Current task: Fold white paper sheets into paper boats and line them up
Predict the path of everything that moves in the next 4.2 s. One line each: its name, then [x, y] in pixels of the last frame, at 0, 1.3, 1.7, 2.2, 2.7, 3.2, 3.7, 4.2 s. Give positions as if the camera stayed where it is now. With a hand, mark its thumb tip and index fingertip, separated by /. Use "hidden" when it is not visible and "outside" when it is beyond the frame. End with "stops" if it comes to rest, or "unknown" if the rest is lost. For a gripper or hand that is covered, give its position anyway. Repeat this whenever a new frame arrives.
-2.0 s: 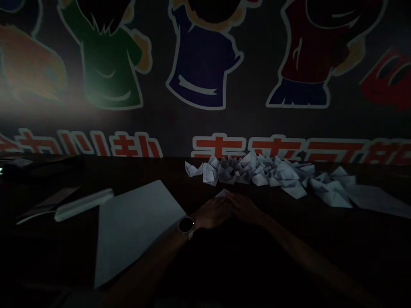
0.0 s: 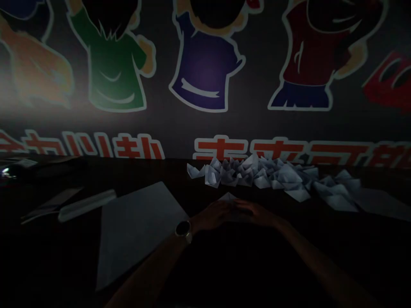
left hand: [231, 218]/[236, 215] [227, 210]/[226, 210] [225, 209]/[224, 209] [224, 209]/[225, 207] [226, 208]/[225, 208] [227, 208]/[226, 208] [228, 211]/[231, 209] [226, 211]/[232, 208]
right hand: [239, 217]/[232, 206] [242, 212]/[236, 205] [243, 211]/[238, 206] [238, 215]/[230, 209] [230, 236]/[227, 210] [230, 237]/[228, 210] [231, 235]/[228, 211] [254, 240]/[254, 214]

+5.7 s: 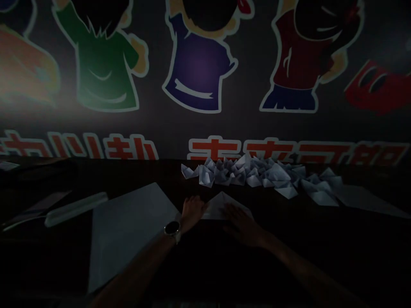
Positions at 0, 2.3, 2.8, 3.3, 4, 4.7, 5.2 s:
left hand: [208, 204]/[203, 209] [220, 214]/[223, 217] [219, 208]/[219, 210] [220, 204]/[215, 206] [219, 205]/[215, 205] [232, 226]/[230, 208] [223, 230]/[222, 208]

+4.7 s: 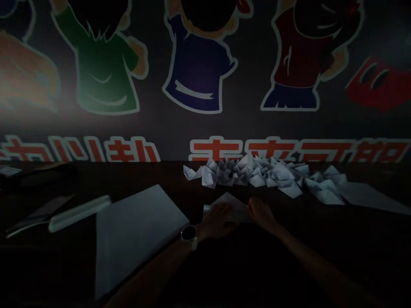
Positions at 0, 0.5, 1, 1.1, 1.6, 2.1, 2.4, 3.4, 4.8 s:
folded white paper sheet: [231, 209] [231, 210] [230, 208] [230, 209] [230, 209] [228, 210] [230, 208] [240, 187] [228, 200]
left hand: [237, 227]/[234, 208] [229, 231]/[227, 209] [227, 233]/[227, 209] [227, 233]/[227, 209] [228, 230]/[226, 209] [213, 221]/[211, 210] [220, 207]/[214, 202] [222, 197]/[219, 197] [219, 204]/[217, 206]
right hand: [249, 206]/[250, 206] [256, 206]/[258, 207] [224, 217]/[223, 203] [221, 221]/[222, 205] [248, 227]/[250, 208] [238, 209]/[249, 208] [241, 210]/[248, 205] [241, 193]/[240, 190] [241, 203]/[240, 203]

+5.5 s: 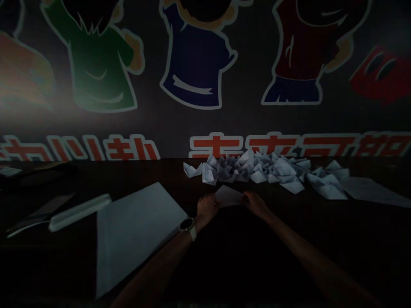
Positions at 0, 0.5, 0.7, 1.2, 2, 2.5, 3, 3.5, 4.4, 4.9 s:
left hand: [218, 203]/[217, 203] [235, 219]/[235, 207] [238, 223]/[236, 206] [238, 223]/[235, 205] [215, 212]/[210, 207] [220, 207]/[222, 208] [221, 207]/[222, 208] [219, 199]/[218, 200] [218, 197]/[217, 193] [234, 211]/[235, 199]
right hand: [242, 200]/[242, 199] [242, 199]/[245, 195] [251, 198]/[252, 192] [242, 208]/[234, 197] [235, 216]/[231, 200] [236, 213]/[231, 202] [235, 207]/[233, 207] [239, 198]/[239, 201] [240, 196]/[240, 197] [238, 196]/[240, 196]

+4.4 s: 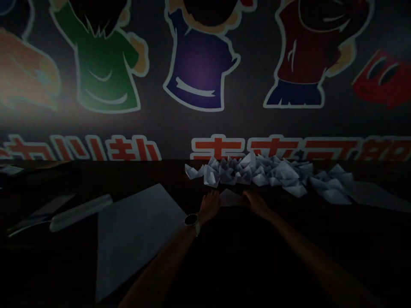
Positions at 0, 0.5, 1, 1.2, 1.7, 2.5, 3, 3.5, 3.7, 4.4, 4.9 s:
folded white paper sheet: [230, 198] [231, 198] [232, 198] [231, 198] [231, 199] [229, 201] [228, 191] [245, 229] [239, 232] [243, 245] [242, 246]
left hand: [220, 199]/[219, 196] [236, 214]/[237, 202] [237, 216]/[236, 202] [234, 217]/[235, 202] [235, 215]/[235, 202] [217, 200]/[210, 200] [220, 203]/[217, 197] [244, 222]/[236, 211] [237, 215]/[236, 205] [238, 208]/[237, 211] [237, 207]/[233, 217]
right hand: [242, 199]/[243, 200] [241, 198]/[242, 199] [254, 196]/[251, 192] [232, 207]/[232, 195] [238, 214]/[245, 198] [242, 213]/[244, 199] [249, 199]/[248, 192] [250, 204]/[242, 209] [242, 211]/[237, 211] [240, 210]/[236, 202] [243, 218]/[232, 203]

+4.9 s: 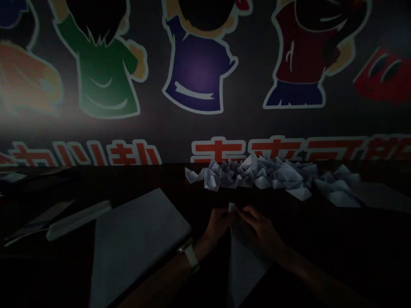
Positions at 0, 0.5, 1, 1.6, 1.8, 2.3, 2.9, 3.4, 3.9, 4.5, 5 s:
folded white paper sheet: [245, 255] [245, 256] [244, 245] [246, 233] [248, 234] [246, 240] [251, 233] [247, 257] [246, 259] [252, 266] [243, 273]
left hand: [238, 212]/[234, 223] [238, 211]/[237, 221] [247, 224]/[246, 218] [242, 222]/[242, 200] [246, 225]/[252, 210] [246, 226]/[248, 216] [249, 227]/[246, 235] [244, 214]/[240, 228] [244, 217]/[238, 232] [246, 219]/[244, 232] [248, 223]/[235, 234]
right hand: [245, 224]/[233, 208] [245, 212]/[238, 208] [250, 206]/[249, 210] [257, 202]/[258, 199] [257, 202]/[258, 201] [255, 202]/[253, 203] [259, 199]/[258, 197] [246, 210]/[246, 207] [245, 211]/[242, 209] [244, 215]/[245, 221] [243, 214]/[243, 221]

